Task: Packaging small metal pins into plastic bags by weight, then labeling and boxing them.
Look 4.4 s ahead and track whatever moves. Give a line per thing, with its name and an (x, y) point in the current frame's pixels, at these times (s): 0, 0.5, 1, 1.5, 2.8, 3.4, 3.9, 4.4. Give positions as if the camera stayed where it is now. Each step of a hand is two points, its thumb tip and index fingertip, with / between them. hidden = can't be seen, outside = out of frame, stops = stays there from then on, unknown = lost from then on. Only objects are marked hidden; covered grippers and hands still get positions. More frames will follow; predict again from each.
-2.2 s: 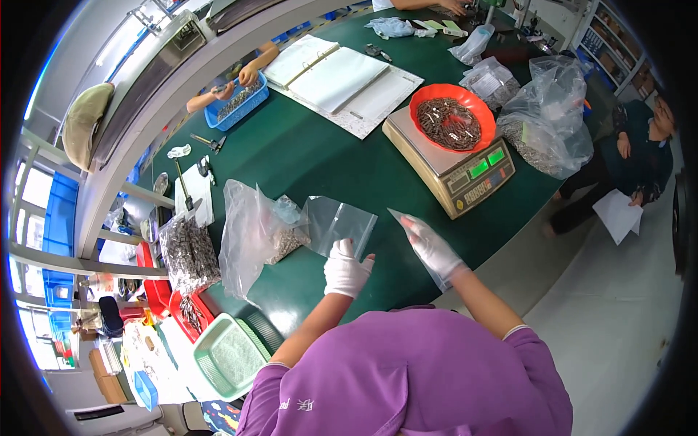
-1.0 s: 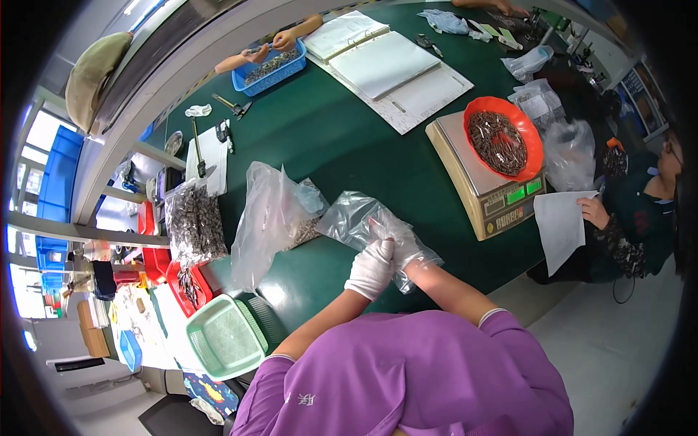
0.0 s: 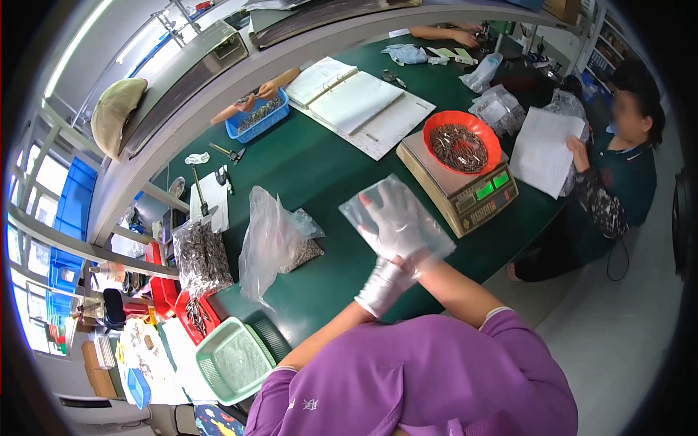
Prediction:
clear plastic zip bag: (396, 221) (395, 227) (369, 229) (412, 111) (406, 151) (394, 255) stops
clear plastic zip bag: (400, 226) (397, 230) (371, 231) hidden hidden hidden hidden hidden
red plastic bowl: (461, 143) (461, 143) (461, 143) (463, 146) (447, 221) (428, 297) (434, 300) (434, 293)
batch of small metal pins: (458, 147) (458, 147) (458, 147) (450, 159) (441, 213) (418, 286) (411, 273) (403, 260)
left hand: (402, 264)/(416, 241) (382, 268)/(377, 237) (352, 239)/(348, 222) (405, 152)/(384, 126) (407, 178)/(409, 176) (398, 269)/(394, 278) (393, 264)/(394, 283) (389, 273)/(395, 278)
right hand: (371, 222)/(374, 191) (367, 225)/(380, 196) (389, 250)/(387, 234) (447, 119)/(454, 127) (444, 171)/(438, 172) (415, 258)/(433, 264) (418, 252)/(437, 262) (423, 253)/(431, 257)

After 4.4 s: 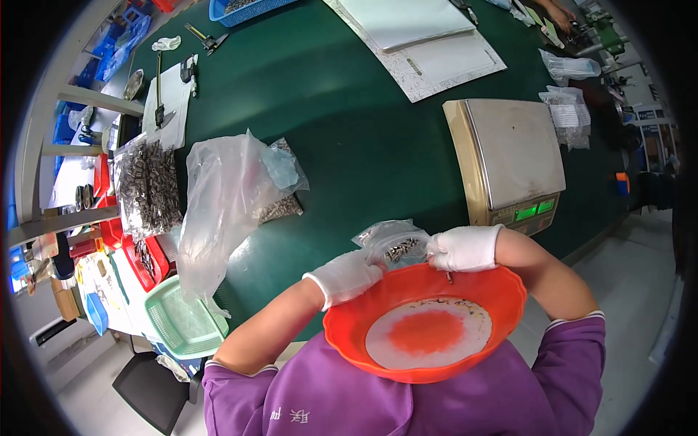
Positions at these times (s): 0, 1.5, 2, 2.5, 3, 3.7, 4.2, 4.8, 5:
clear plastic zip bag: (393, 243) (389, 248) (389, 253) (389, 262) (320, 327) (239, 409) (169, 389) (110, 327) (115, 311)
red plastic bowl: (424, 322) (501, 274) (536, 143) (533, 150) (533, 150) (533, 150) (533, 150) hidden hidden
batch of small metal pins: (399, 250) (387, 245) (387, 250) (392, 254) (327, 308) (244, 394) (174, 377) (119, 320) (126, 308)
left hand: (379, 272)/(384, 273) (372, 257)/(380, 264) (355, 273)/(354, 240) (368, 265)/(374, 244) (285, 330)/(297, 311) (240, 414)/(238, 406) (172, 391)/(169, 390) (112, 331)/(108, 330) (118, 316)/(113, 316)
right hand: (430, 265)/(435, 265) (555, 312)/(564, 301) (523, 189)/(525, 183) (425, 289)/(415, 272) (351, 333)/(359, 330) (237, 406)/(231, 399) (170, 390)/(166, 385) (113, 329)/(112, 327) (117, 315)/(117, 312)

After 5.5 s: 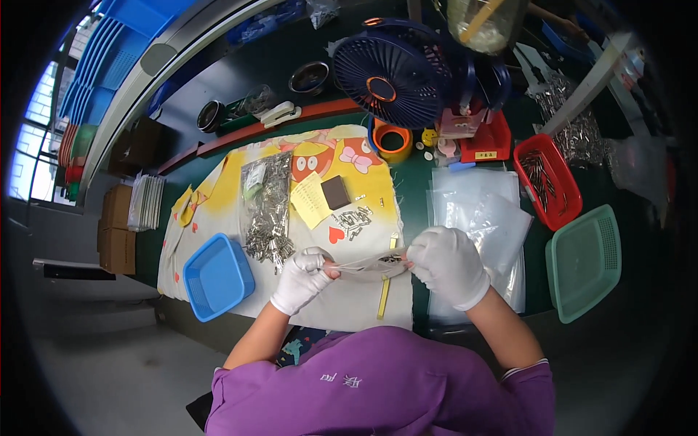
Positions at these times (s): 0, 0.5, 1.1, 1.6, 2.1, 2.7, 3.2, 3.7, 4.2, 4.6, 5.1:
clear plastic zip bag: (371, 267) (332, 298) (294, 304) (313, 294) (293, 283) (314, 276) (317, 311) (320, 298) (330, 291) stops
batch of small metal pins: (384, 263) (339, 312) (295, 309) hidden hidden (322, 293) (318, 294) (321, 296) stops
left hand: (341, 278)/(334, 273) (291, 291)/(280, 281) (292, 288)/(287, 280) (312, 286)/(309, 282) (319, 288)/(321, 268) (315, 275)/(326, 267) (315, 315)/(314, 310) (301, 284)/(303, 282) (294, 269)/(297, 272) (295, 269)/(294, 273) (300, 270)/(300, 273)
right hand: (412, 265)/(415, 260) (377, 296)/(378, 294) (293, 306)/(294, 298) (304, 297)/(306, 293) (286, 311)/(283, 311) (325, 295)/(333, 273) (336, 317)/(335, 311) (335, 295)/(343, 288) (351, 276)/(355, 275) (354, 272)/(355, 274) (348, 279)/(351, 277)

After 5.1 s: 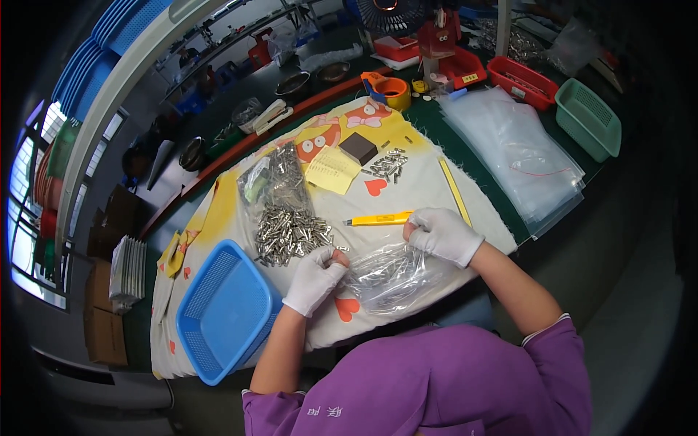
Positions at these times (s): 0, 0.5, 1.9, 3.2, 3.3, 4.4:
clear plastic zip bag: (390, 277) (392, 280) (393, 292) (373, 272) (375, 272) (388, 273)
batch of small metal pins: (388, 277) (390, 278) (384, 274) (387, 290) (386, 289) (401, 283)
left hand: (343, 260)/(344, 265) (353, 262)/(352, 261) (370, 323)/(362, 306) (337, 256)/(322, 229) (344, 248)/(327, 215) (366, 315)/(361, 268)
right hand: (410, 236)/(411, 238) (404, 245)/(404, 243) (442, 310)/(439, 289) (403, 236)/(405, 230) (399, 235)/(403, 229) (420, 237)/(425, 233)

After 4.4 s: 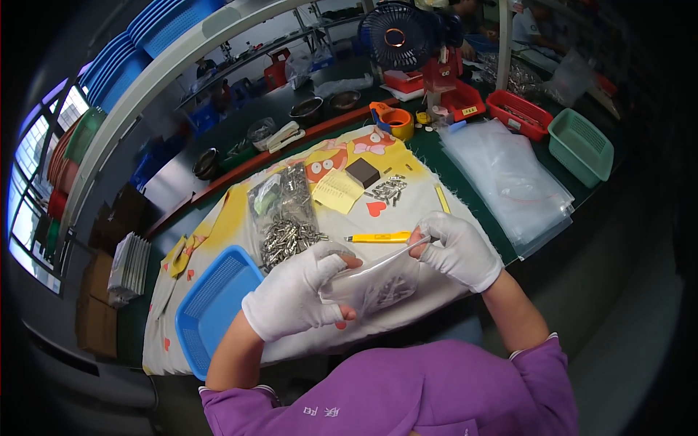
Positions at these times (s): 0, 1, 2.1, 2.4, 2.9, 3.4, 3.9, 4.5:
clear plastic zip bag: (382, 281) (373, 285) (386, 280) (392, 278) (374, 272) (375, 267) (382, 312) (371, 289)
batch of small metal pins: (393, 291) (383, 295) (380, 296) (389, 294) (381, 291) (379, 288) (375, 286) (380, 304)
gray stapler: (285, 136) (285, 136) (278, 135) (287, 150) (415, 167) (416, 232) (422, 225) (422, 225)
left hand: (359, 317)/(357, 275) (345, 280)/(343, 270) (371, 267)/(387, 272) (376, 271)/(391, 276) (351, 259)/(363, 267) (359, 251)/(354, 258) (363, 338)/(344, 277) (357, 303)/(348, 295)
right hand: (412, 251)/(416, 248) (395, 267)/(399, 252) (294, 129)/(283, 121) (300, 140)/(300, 139) (428, 183)/(440, 171) (404, 258)/(397, 214) (412, 313)/(407, 300) (403, 284)/(405, 281)

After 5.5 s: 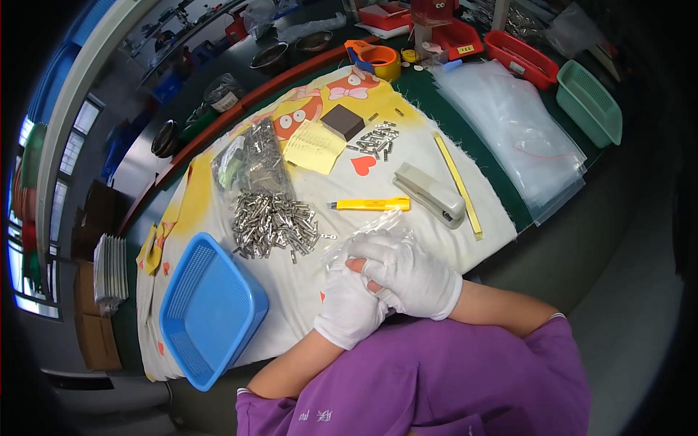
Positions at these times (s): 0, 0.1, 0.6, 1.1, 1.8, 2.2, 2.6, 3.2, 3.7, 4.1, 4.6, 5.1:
clear plastic zip bag: (376, 234) (378, 227) (391, 255) (392, 256) (377, 254) (372, 256) (373, 262) (376, 262) (373, 260) (380, 257) (375, 256) (389, 259)
batch of small metal pins: hidden hidden (393, 263) (395, 262) (377, 263) (376, 267) (378, 271) (378, 269) (376, 272) (384, 266) (379, 267) hidden
gray stapler: (430, 194) (430, 194) (430, 194) (430, 194) (430, 194) (430, 194) (430, 194) (430, 194) (430, 194) (430, 194) (424, 188) (435, 172)
left hand: (389, 290)/(391, 260) (384, 286)/(387, 257) (364, 273)/(364, 246) (366, 267)/(366, 241) (352, 215)/(344, 190) (353, 212)/(357, 197) (358, 233)/(360, 221) (338, 261)/(331, 257) (331, 270)/(324, 272) (360, 250)/(353, 249) (356, 245)/(358, 245) (372, 256)/(370, 261)
right hand: (372, 282)/(358, 259) (373, 277)/(358, 245) (461, 207)/(457, 184) (489, 184)/(482, 165) (384, 215)/(379, 182) (385, 226)/(372, 204) (389, 223)/(390, 208) (405, 224)/(411, 216) (401, 210)/(400, 211) (400, 208)/(404, 212) (430, 196)/(440, 184) (389, 179)/(391, 142)

